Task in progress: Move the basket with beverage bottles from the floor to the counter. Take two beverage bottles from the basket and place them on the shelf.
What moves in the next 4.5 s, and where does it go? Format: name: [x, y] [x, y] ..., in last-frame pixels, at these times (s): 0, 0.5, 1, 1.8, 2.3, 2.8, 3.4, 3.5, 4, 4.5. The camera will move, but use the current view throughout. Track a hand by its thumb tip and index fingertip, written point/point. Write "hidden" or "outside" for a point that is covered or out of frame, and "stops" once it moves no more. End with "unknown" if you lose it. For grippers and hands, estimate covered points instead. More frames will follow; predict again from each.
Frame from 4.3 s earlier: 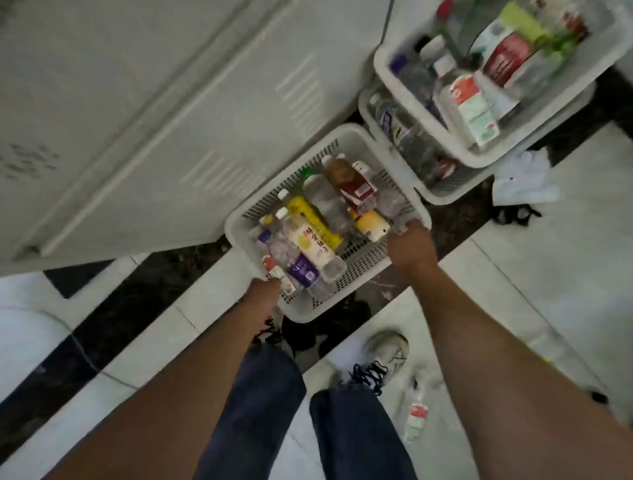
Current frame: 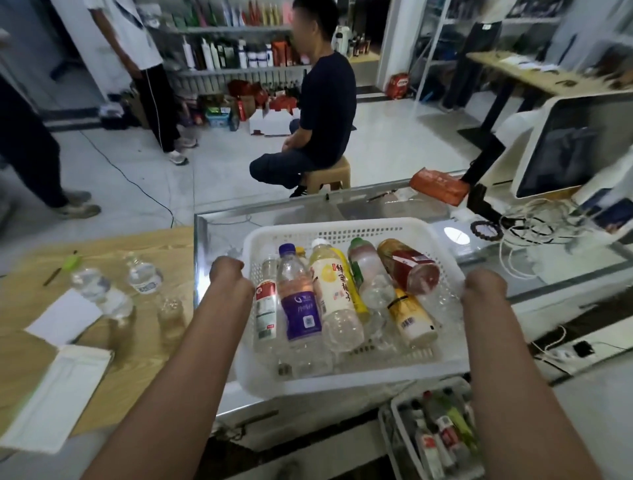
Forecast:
purple-label water bottle: [300, 309] [300, 309] [300, 309] [300, 309] [302, 270] [314, 263] [325, 263] [324, 264] [329, 251] [488, 293]
cream-label honey pomelo bottle: [333, 294] [333, 294] [333, 294] [333, 294] [325, 255] [341, 262] [354, 258] [352, 259] [379, 246] [621, 372]

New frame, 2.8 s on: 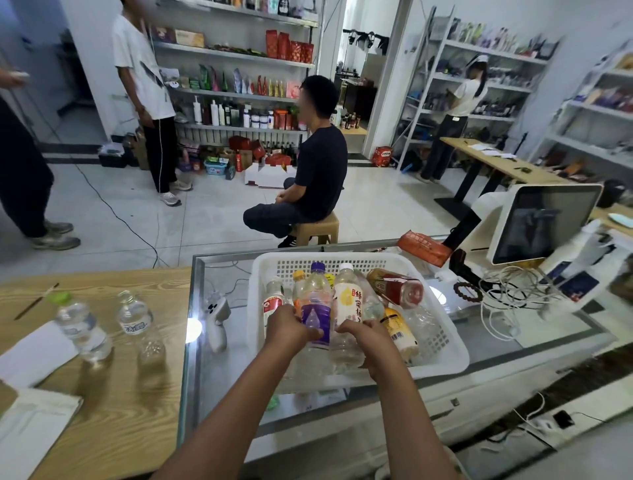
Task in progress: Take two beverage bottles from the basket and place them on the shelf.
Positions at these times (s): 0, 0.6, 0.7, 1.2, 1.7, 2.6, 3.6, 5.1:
purple-label water bottle: [315, 312] [326, 313] [326, 313] [332, 300] [483, 347] hidden hidden hidden
cream-label honey pomelo bottle: [347, 312] [359, 309] [358, 309] [385, 300] [599, 417] hidden hidden hidden
left hand: [324, 333]/[305, 316] [341, 341]/[328, 327] [340, 341]/[328, 328] [347, 326]/[333, 311] [488, 402]/[477, 367] unknown
right hand: [336, 329]/[350, 325] [338, 332]/[359, 324] [338, 327]/[352, 324] [364, 323]/[373, 320] [527, 420]/[550, 421] unknown

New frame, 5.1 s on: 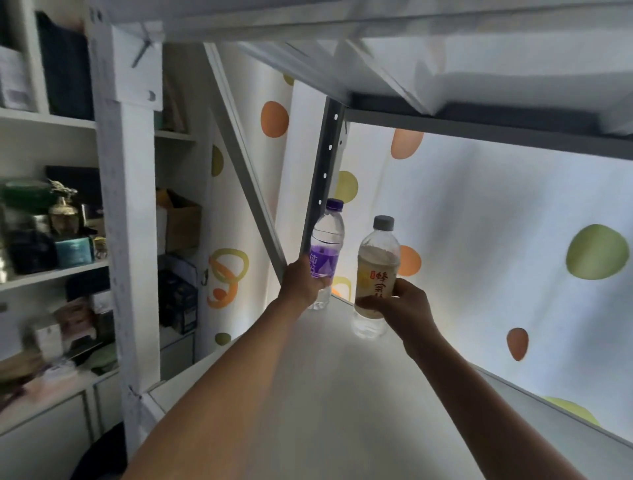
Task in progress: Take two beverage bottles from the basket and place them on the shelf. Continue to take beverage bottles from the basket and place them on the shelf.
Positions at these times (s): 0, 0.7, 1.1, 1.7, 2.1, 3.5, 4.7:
cream-label honey pomelo bottle: [375, 277] [362, 268] [347, 265] [341, 267] [341, 267] hidden hidden
left hand: [335, 279]/[318, 256] [329, 297]/[314, 266] [296, 324]/[295, 311] [266, 339]/[269, 320] [230, 408]/[244, 367] unknown
right hand: [358, 305]/[369, 288] [343, 287]/[360, 279] [328, 283]/[352, 276] [322, 330]/[346, 314] [251, 402]/[277, 360] unknown

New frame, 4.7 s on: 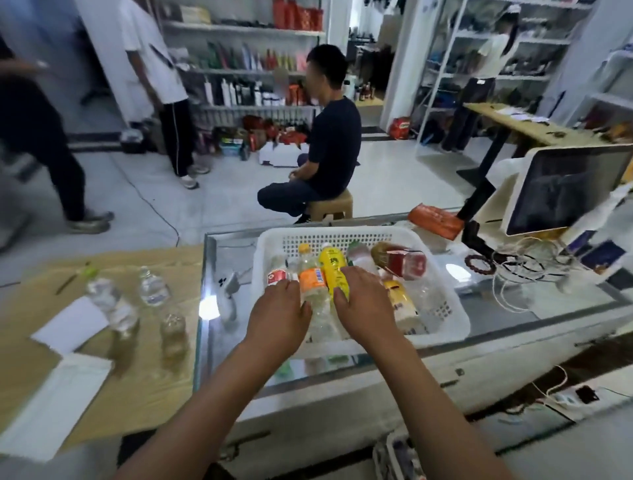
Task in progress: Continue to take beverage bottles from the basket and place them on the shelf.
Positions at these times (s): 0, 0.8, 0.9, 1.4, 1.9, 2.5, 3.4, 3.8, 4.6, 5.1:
white-label tea bottle with green neck band: [278, 274] [278, 276] [277, 276] [285, 288] [284, 258] [299, 249] [446, 283] outside hidden hidden
yellow pear drink bottle: [334, 272] [331, 264] [331, 264] [332, 276] [328, 278] [337, 276] [501, 315] outside hidden hidden
left hand: [309, 299]/[299, 288] [292, 311]/[268, 288] [290, 311]/[268, 287] [305, 274]/[279, 282] [291, 288]/[289, 277] [317, 276]/[301, 261] [452, 328]/[439, 295] outside unknown
right hand: [338, 287]/[343, 267] [330, 290]/[343, 269] [329, 292]/[343, 269] [327, 299]/[335, 289] [325, 282]/[330, 282] [324, 280]/[332, 281] [466, 329]/[486, 331] outside unknown

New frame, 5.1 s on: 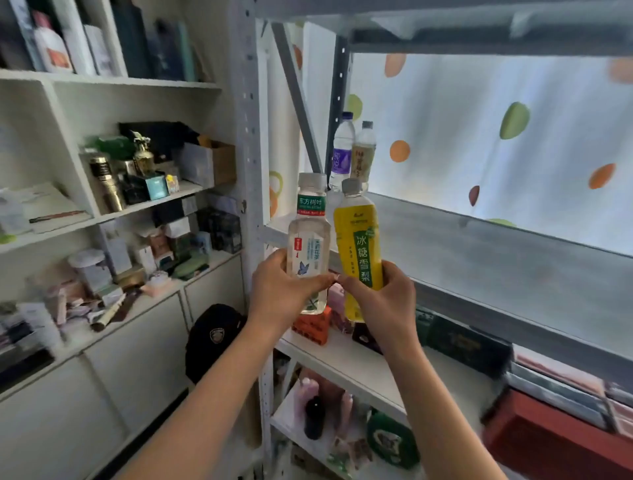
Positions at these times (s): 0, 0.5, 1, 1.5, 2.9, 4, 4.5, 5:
white-label tea bottle with green neck band: [309, 244] [324, 188] [346, 156] [347, 161] [342, 163] [331, 164] [331, 164] hidden
yellow pear drink bottle: [358, 250] [371, 186] [397, 156] [387, 159] [365, 169] [353, 165] [353, 165] hidden
left hand: [335, 278]/[310, 259] [344, 212]/[312, 191] [359, 175]/[335, 160] [357, 173]/[338, 167] [345, 184]/[332, 169] [335, 197]/[328, 187] [224, 258]/[226, 254] outside
right hand: [336, 275]/[353, 269] [355, 205]/[368, 203] [377, 171]/[394, 166] [368, 172]/[383, 167] [349, 183]/[371, 178] [351, 190]/[361, 190] [241, 247]/[248, 243] outside

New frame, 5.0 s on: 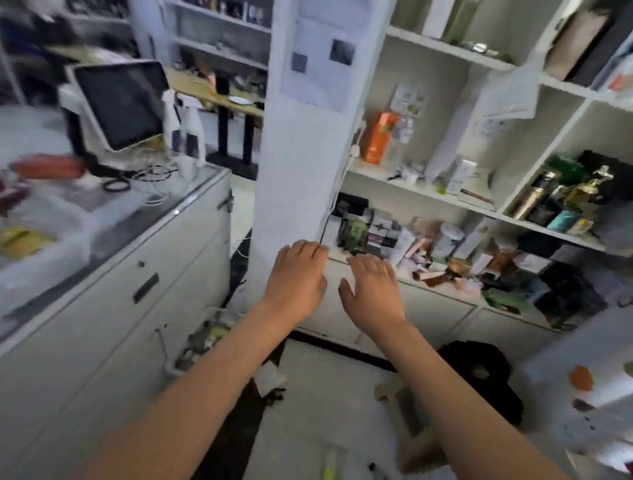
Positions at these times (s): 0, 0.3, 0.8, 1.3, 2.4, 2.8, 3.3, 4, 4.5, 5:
orange-label Fanta bottle: hidden outside outside outside outside outside outside [73, 198] [298, 277] [470, 353]
green-cap spring water bottle: hidden outside outside outside outside outside outside [137, 207] [342, 302] [510, 408]
left hand: [320, 274]/[325, 247] [190, 263]/[189, 237] [30, 233]/[15, 212] outside outside outside outside [95, 231]/[71, 197] [304, 313]/[296, 260] [468, 398]/[465, 333]
right hand: [344, 280]/[350, 257] [214, 261]/[217, 241] [66, 227]/[59, 209] outside outside outside outside [112, 231]/[137, 216] [312, 321]/[338, 305] [469, 415]/[501, 408]

